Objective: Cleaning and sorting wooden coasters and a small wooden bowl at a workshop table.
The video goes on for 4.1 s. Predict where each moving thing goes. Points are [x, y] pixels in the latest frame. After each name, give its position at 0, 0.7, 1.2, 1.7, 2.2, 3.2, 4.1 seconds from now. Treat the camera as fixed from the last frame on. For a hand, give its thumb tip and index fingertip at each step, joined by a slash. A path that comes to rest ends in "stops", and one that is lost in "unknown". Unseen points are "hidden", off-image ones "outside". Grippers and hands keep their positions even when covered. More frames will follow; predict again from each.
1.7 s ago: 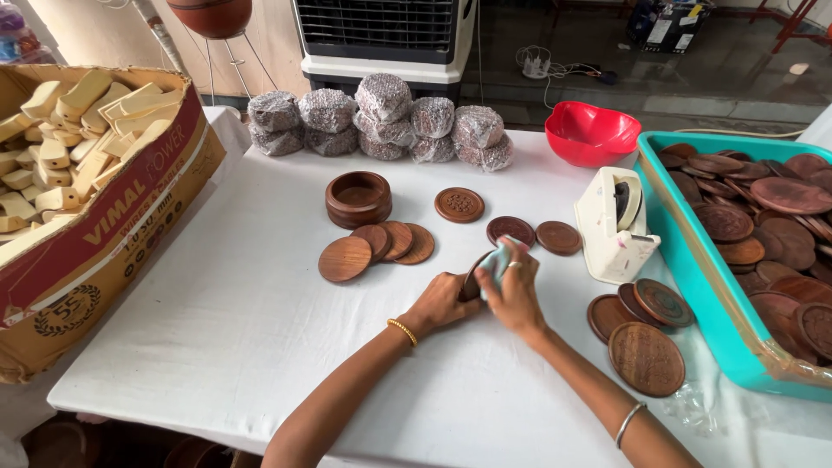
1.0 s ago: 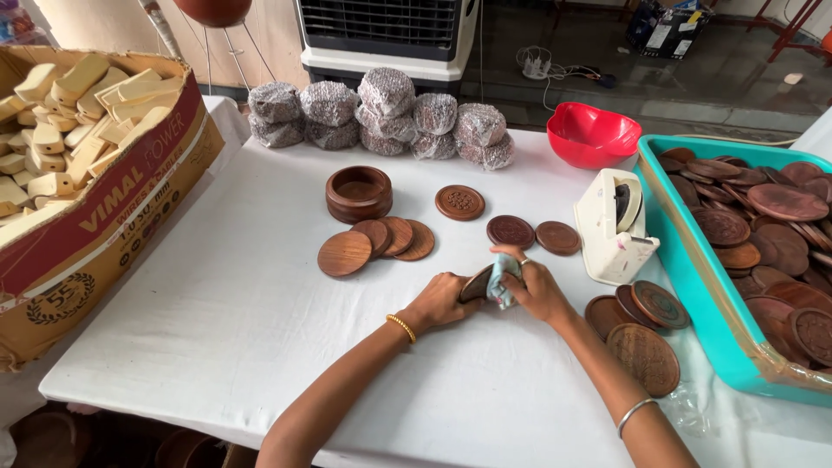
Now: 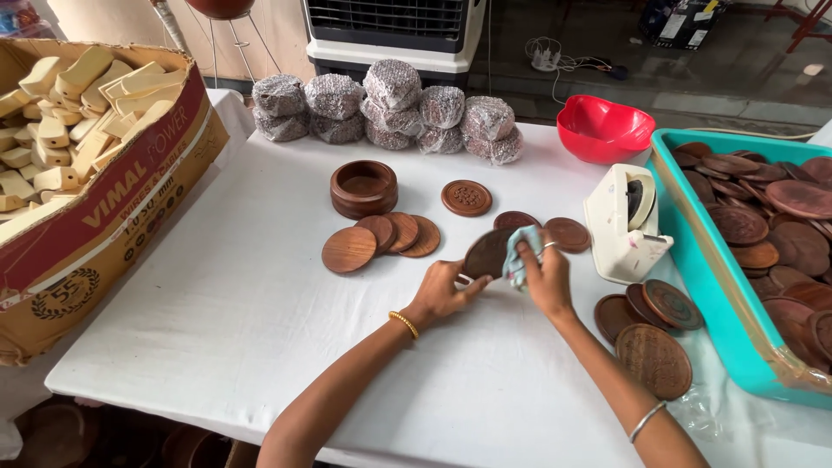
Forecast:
dark carved wooden coaster: [491, 255] [484, 297] [478, 294] [473, 292] [483, 286] [493, 282] hidden
light blue floral cloth: [521, 255] [508, 286] [466, 279] [472, 270] [504, 265] [512, 270] [529, 266]
left hand: [487, 286]/[480, 278] [481, 307]/[499, 287] [469, 301]/[466, 295] [475, 297]/[477, 292] [482, 303]/[487, 284] [492, 297]/[485, 293] [471, 308]/[471, 298]
right hand: [515, 247]/[519, 241] [511, 281]/[499, 267] [455, 280]/[471, 257] [485, 246]/[481, 251] [518, 239]/[494, 257] [532, 237]/[507, 257] [472, 272]/[477, 273]

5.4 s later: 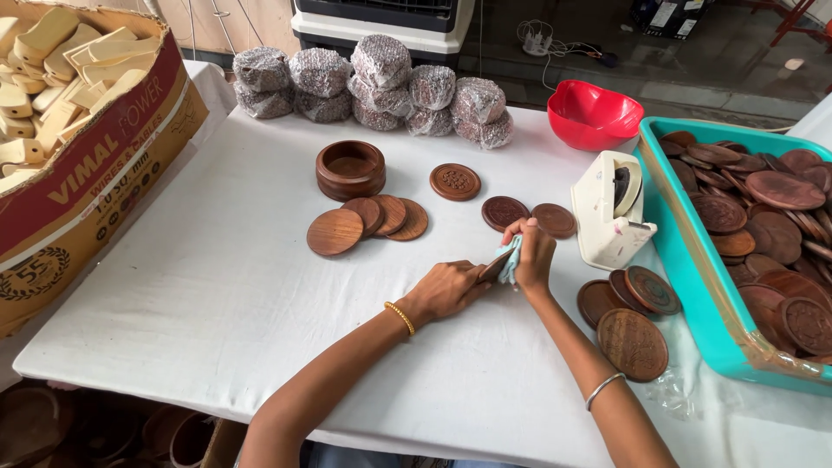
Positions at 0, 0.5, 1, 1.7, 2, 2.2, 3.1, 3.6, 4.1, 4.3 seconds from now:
dark carved wooden coaster: [495, 266] [487, 271] [479, 276] [476, 281] [482, 277] [486, 273] [492, 267] [474, 275] [446, 225] [442, 222]
light blue floral cloth: [508, 259] [533, 244] [541, 243] [529, 245] [531, 242] [500, 260] [505, 272] [533, 243] [507, 258] [511, 255]
left hand: [485, 286]/[487, 274] [466, 289]/[463, 291] [486, 294]/[478, 283] [468, 294]/[480, 282] [473, 288]/[468, 289] [482, 287]/[484, 277] [488, 290]/[484, 287] [476, 285]/[472, 281] [455, 235]/[459, 235] [451, 232]/[456, 234]
right hand: [525, 223]/[501, 243] [467, 255]/[472, 255] [495, 241]/[491, 254] [489, 249]/[482, 263] [467, 249]/[475, 260] [508, 221]/[496, 245] [517, 220]/[496, 244] [472, 242]/[477, 250] [498, 248]/[517, 216] [507, 244]/[525, 212]

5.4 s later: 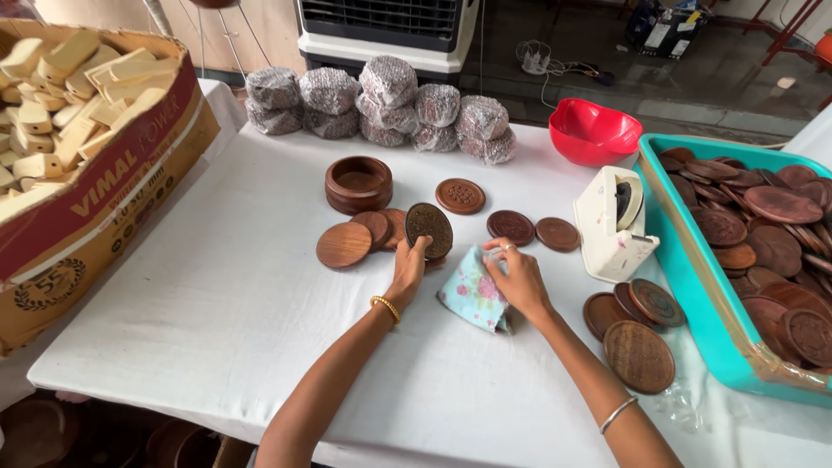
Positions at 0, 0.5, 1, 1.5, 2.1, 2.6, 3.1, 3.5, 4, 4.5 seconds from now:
dark carved wooden coaster: [429, 231] [428, 230] [449, 241] [438, 237] [462, 244] [465, 241] [464, 242] [455, 256] stops
light blue floral cloth: [476, 291] [461, 286] [459, 217] [455, 236] [454, 243] [441, 250] [444, 245] [473, 240] [461, 236] [456, 246]
left hand: [428, 237]/[437, 237] [430, 237]/[438, 235] [452, 261]/[450, 241] [454, 263]/[450, 229] [460, 276]/[456, 240] [456, 274]/[455, 241] [458, 272]/[458, 250] [447, 273]/[461, 246] [456, 265]/[457, 250] [452, 270]/[454, 255]
right hand: [485, 258]/[487, 247] [454, 316]/[461, 267] [479, 234]/[473, 206] [459, 261]/[451, 229] [461, 253]/[453, 235] [461, 256]/[443, 243] [459, 257]/[433, 251] [473, 243]/[469, 223] [469, 245]/[462, 221] [463, 250]/[454, 235]

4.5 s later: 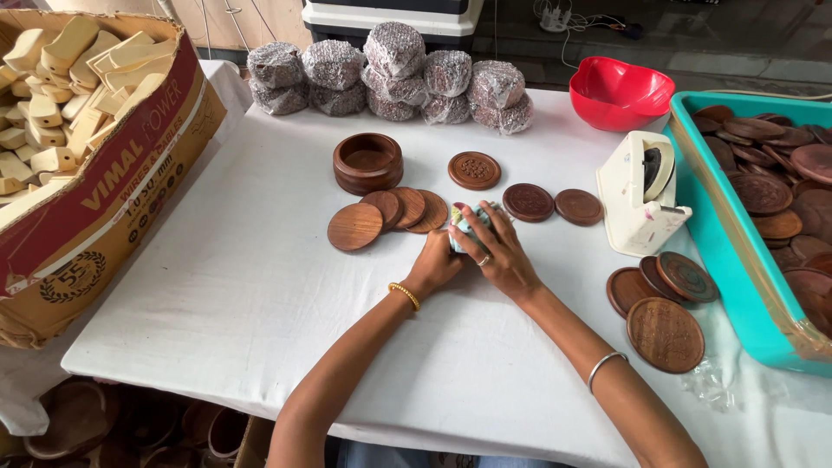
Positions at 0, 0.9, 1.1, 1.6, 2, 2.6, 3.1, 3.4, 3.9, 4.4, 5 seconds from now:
light blue floral cloth: [468, 229] [484, 223] [492, 213] [486, 213] [487, 214] [487, 228] [477, 231] [496, 217] [476, 244] [508, 216] [498, 212]
left hand: [465, 253]/[467, 238] [482, 247]/[485, 219] [477, 246]/[481, 233] [477, 246]/[481, 226] [485, 247]/[489, 219] [468, 255]/[474, 242] [469, 259]/[471, 242] [477, 258]/[479, 246] [470, 268]/[469, 257] [489, 255]/[494, 230] [485, 251]/[486, 225]
right hand: [476, 233]/[465, 217] [496, 231]/[501, 208] [498, 226]/[502, 204] [490, 234]/[497, 201] [496, 238]/[504, 203] [478, 239]/[474, 226] [473, 246]/[468, 236] [481, 242]/[487, 213] [467, 255]/[457, 249] [497, 236]/[506, 207] [492, 236]/[505, 201]

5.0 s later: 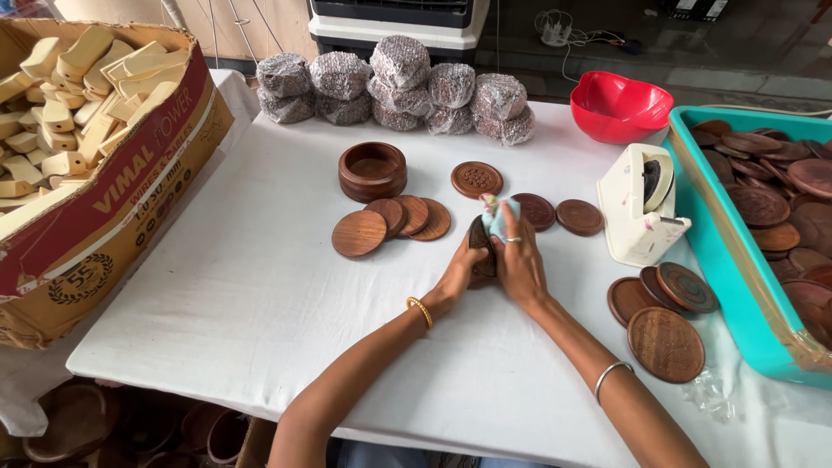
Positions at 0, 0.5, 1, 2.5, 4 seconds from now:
dark carved wooden coaster: [481, 250] [466, 239] [470, 240] [460, 239] [464, 235]
light blue floral cloth: [499, 216] [482, 220] [488, 222] [476, 230] [475, 260]
left hand: [486, 254]/[487, 228] [435, 216]/[471, 219] [447, 217]/[481, 222] [431, 215]/[465, 218] [434, 214]/[475, 222]
right hand: [492, 240]/[506, 205] [479, 243]/[476, 208] [488, 241]/[479, 212] [482, 243]/[470, 232] [462, 273]/[459, 267]

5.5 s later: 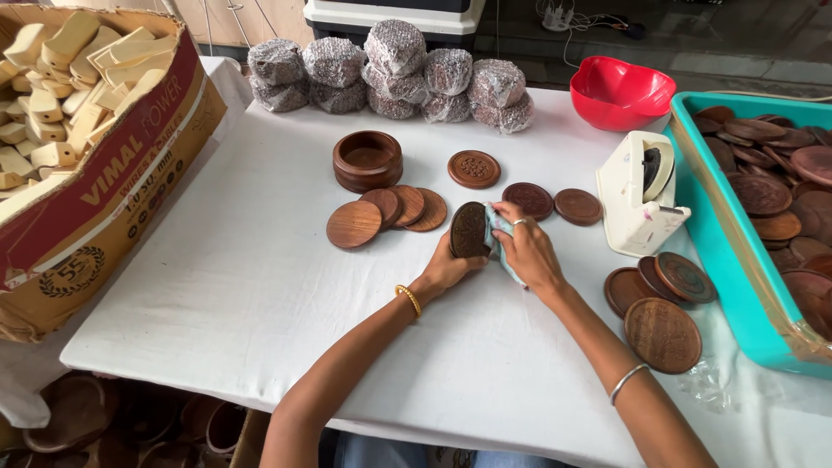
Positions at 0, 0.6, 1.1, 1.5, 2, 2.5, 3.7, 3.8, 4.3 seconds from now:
dark carved wooden coaster: [471, 231] [488, 246] [477, 242] [478, 244] [469, 229] [477, 243] [471, 228] [478, 232] [479, 245]
light blue floral cloth: [501, 237] [518, 241] [495, 230] [499, 231] [509, 251] [485, 227] [471, 241] [476, 244] [484, 225]
right hand: [497, 230]/[494, 204] [502, 223]/[508, 212] [492, 237]/[486, 221] [492, 239]/[486, 222] [505, 238]/[499, 222] [489, 241]/[484, 229] [474, 256]/[468, 235] [475, 254]/[467, 233] [489, 239]/[479, 222]

